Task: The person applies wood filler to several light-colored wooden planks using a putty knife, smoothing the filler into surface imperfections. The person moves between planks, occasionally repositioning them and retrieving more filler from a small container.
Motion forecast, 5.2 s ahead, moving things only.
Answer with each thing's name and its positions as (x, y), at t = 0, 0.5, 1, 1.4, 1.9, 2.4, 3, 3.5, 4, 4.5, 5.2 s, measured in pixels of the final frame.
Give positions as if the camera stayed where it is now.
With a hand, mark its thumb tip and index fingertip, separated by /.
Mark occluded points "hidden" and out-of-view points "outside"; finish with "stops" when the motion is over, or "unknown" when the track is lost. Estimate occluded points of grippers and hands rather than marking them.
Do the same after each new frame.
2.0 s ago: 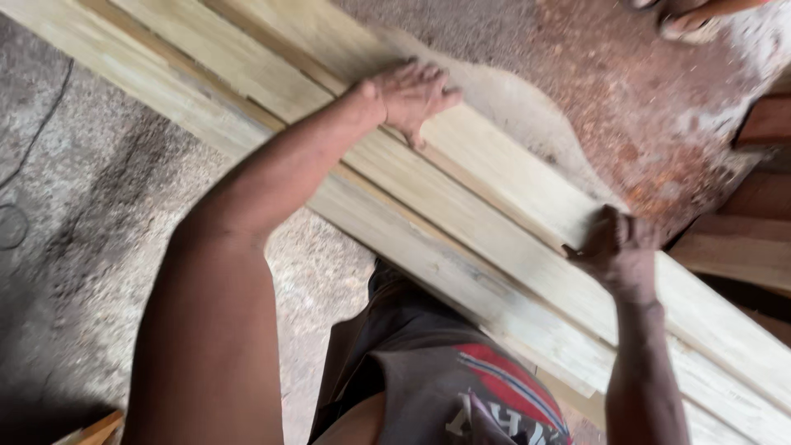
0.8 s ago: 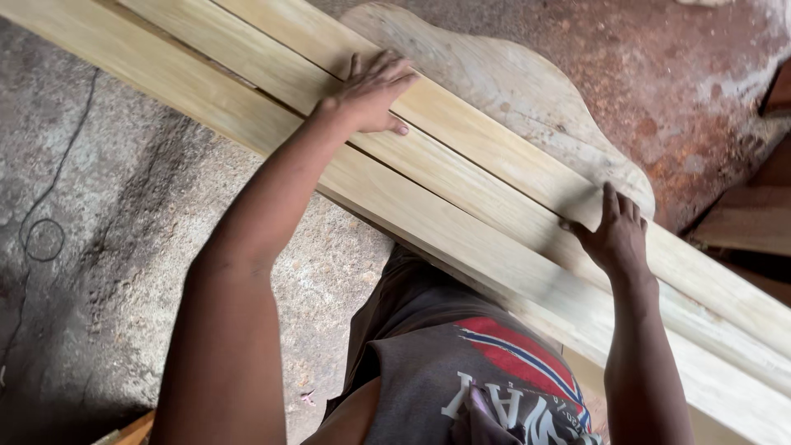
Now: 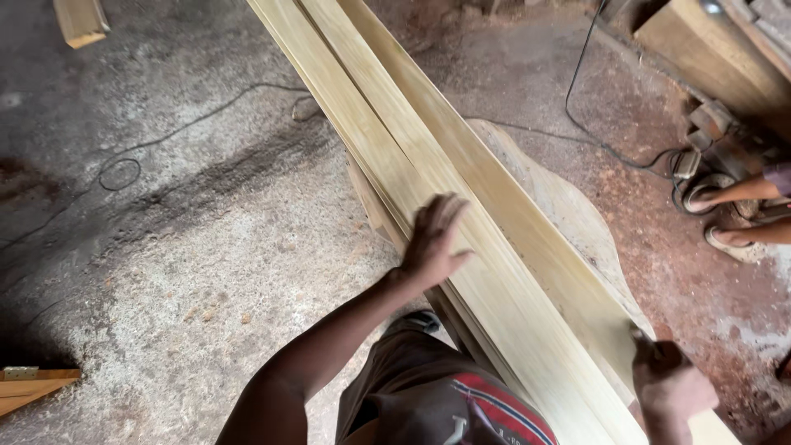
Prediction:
stack of light wooden planks: (476, 229) (491, 255) (491, 279) (479, 265) (475, 264) (487, 284) (505, 287) (498, 333) (486, 298) (439, 242) (386, 251)
left hand: (470, 250)/(463, 201) (519, 323)/(571, 283) (491, 347)/(530, 287) (479, 347)/(525, 286) (479, 346)/(525, 290) (513, 296)/(529, 231) (518, 284)/(510, 233) (494, 305)/(485, 268) (392, 182)/(364, 183) (340, 98)/(343, 99) (292, 163)/(299, 168)
right hand: (640, 340)/(657, 374) (660, 440)/outside (619, 426)/(656, 419) (574, 369)/(595, 360) (574, 371)/(594, 371) (565, 362)/(588, 382) (624, 399)/(665, 420) (579, 423)/(603, 425) (572, 400)/(592, 395) (547, 352)/(555, 363) (509, 342)/(510, 347)

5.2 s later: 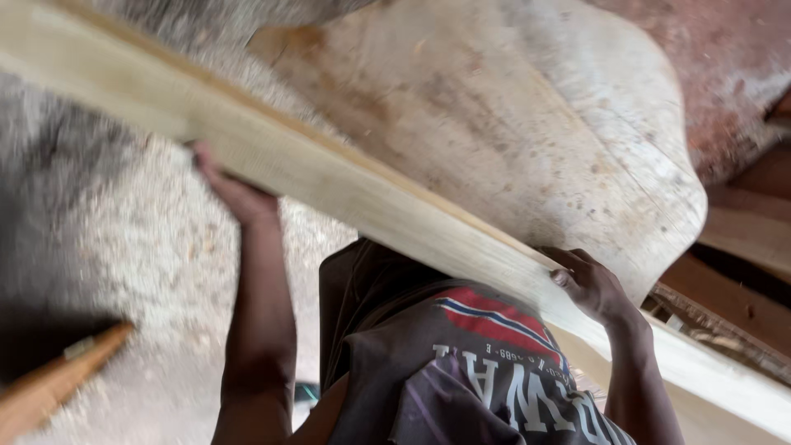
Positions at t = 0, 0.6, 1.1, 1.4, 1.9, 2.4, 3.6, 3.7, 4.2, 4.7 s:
stack of light wooden planks: (395, 216) (408, 232) (345, 210) (231, 198) outside outside outside outside outside outside
left hand: (212, 152)/(221, 131) (377, 230)/(379, 204) (308, 226)/(320, 204) (192, 215)/(227, 193) outside outside outside outside outside outside
right hand: (558, 274)/(549, 254) (541, 306)/(526, 251) (480, 264)/(476, 237) (385, 236)/(400, 203) (16, 152)/(83, 138) outside outside outside outside outside

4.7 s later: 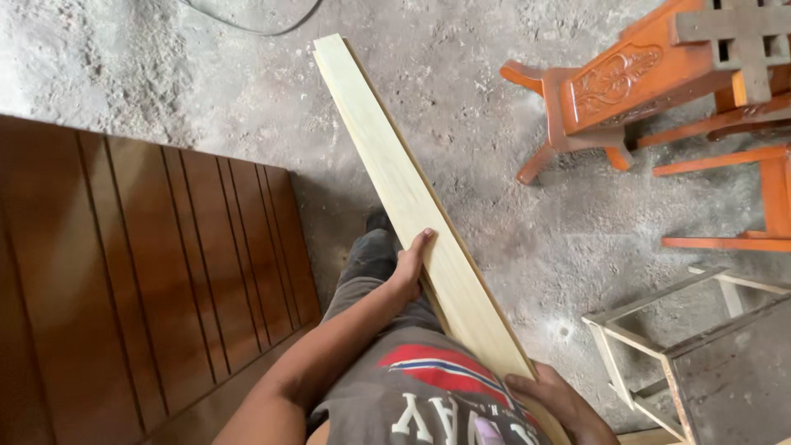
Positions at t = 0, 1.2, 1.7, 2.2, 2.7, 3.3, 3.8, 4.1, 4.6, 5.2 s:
stack of light wooden planks: (439, 253) outside outside outside outside outside outside outside outside outside
left hand: (428, 231)/(429, 242) outside outside outside outside outside outside outside outside outside
right hand: (514, 374)/(501, 364) outside outside outside outside outside outside outside outside outside

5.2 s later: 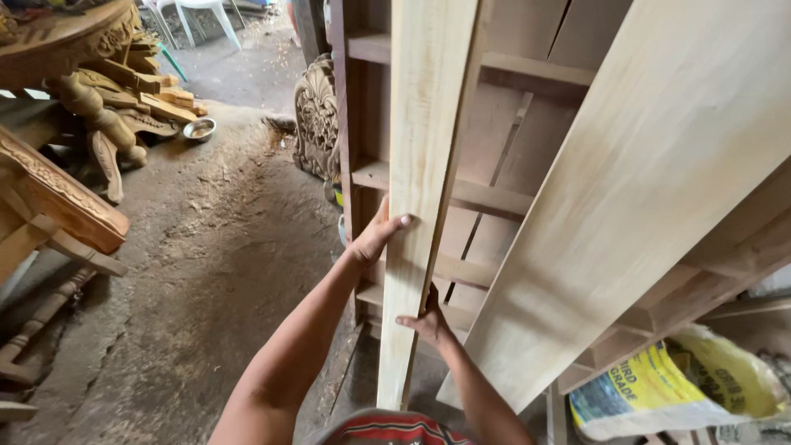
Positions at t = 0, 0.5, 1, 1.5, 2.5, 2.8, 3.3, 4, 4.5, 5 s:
stack of light wooden planks: (426, 173) (461, 155) (451, 189) (445, 207) (410, 353) stops
left hand: (408, 221)/(401, 192) (437, 240)/(421, 211) (458, 259)/(413, 224) (446, 259)/(413, 227) outside/(401, 444) outside outside outside outside outside
right hand: (395, 320)/(408, 287) (415, 326)/(426, 302) (456, 375)/(461, 353) (497, 385)/(505, 364) outside outside outside outside outside outside

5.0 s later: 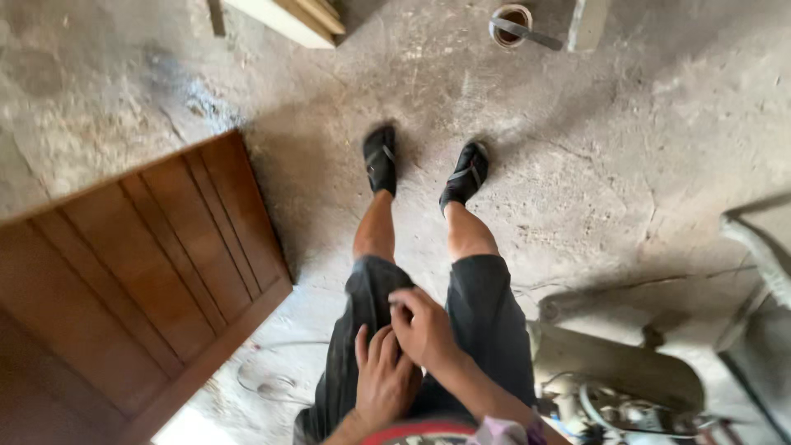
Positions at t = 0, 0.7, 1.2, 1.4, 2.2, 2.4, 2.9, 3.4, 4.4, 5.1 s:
stack of light wooden planks: (297, 17) (297, 17) (254, 4) (278, 39) stops
metal putty knife: (526, 33) (526, 33) (526, 33) (526, 33) (526, 33) (526, 33) (526, 33) (526, 33) (509, 30) (515, 36)
left hand: (415, 356)/(414, 332) outside/(232, 2) outside outside outside outside (407, 21)/(397, 5) (442, 97)/(445, 67) (442, 85)/(451, 64) (433, 88)/(445, 76)
right hand: (399, 295)/(394, 286) (425, 60)/(427, 49) (473, 18)/(482, 6) (470, 16)/outside (459, 37)/(470, 15) (489, 41)/(504, 14) (532, 14)/outside (523, 44)/(533, 17) (522, 23)/(526, 23) (526, 30)/(530, 28)

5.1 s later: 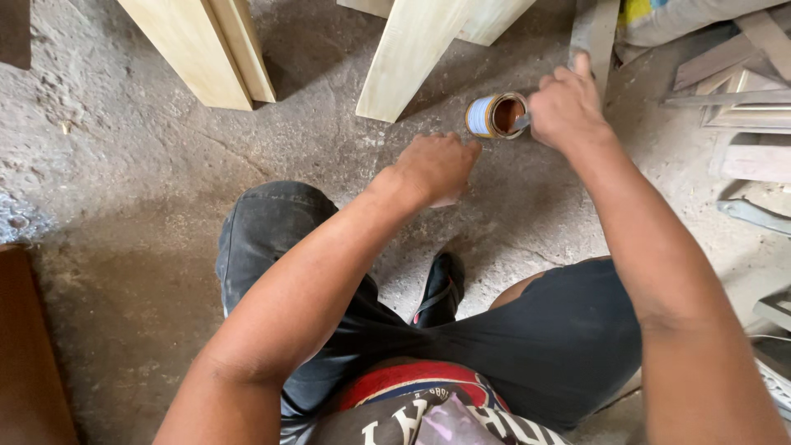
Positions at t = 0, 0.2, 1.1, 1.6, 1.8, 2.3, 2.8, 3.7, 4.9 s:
narrow light wooden plank: (408, 56) (408, 56) (408, 56) outside outside outside outside outside outside
metal putty knife: (524, 121) (552, 96) outside outside outside outside outside outside outside
left hand: (452, 171)/(466, 155) (443, 174)/(455, 150) (464, 132)/(458, 105) (463, 98)/(447, 13) (469, 101)/(449, 17) (466, 107)/(450, 16) (458, 104)/(450, 20) (465, 106)/(451, 19) (463, 112)/(448, 18)
right hand: (546, 113)/(546, 113) (568, 93)/(573, 89) outside outside outside outside outside outside outside

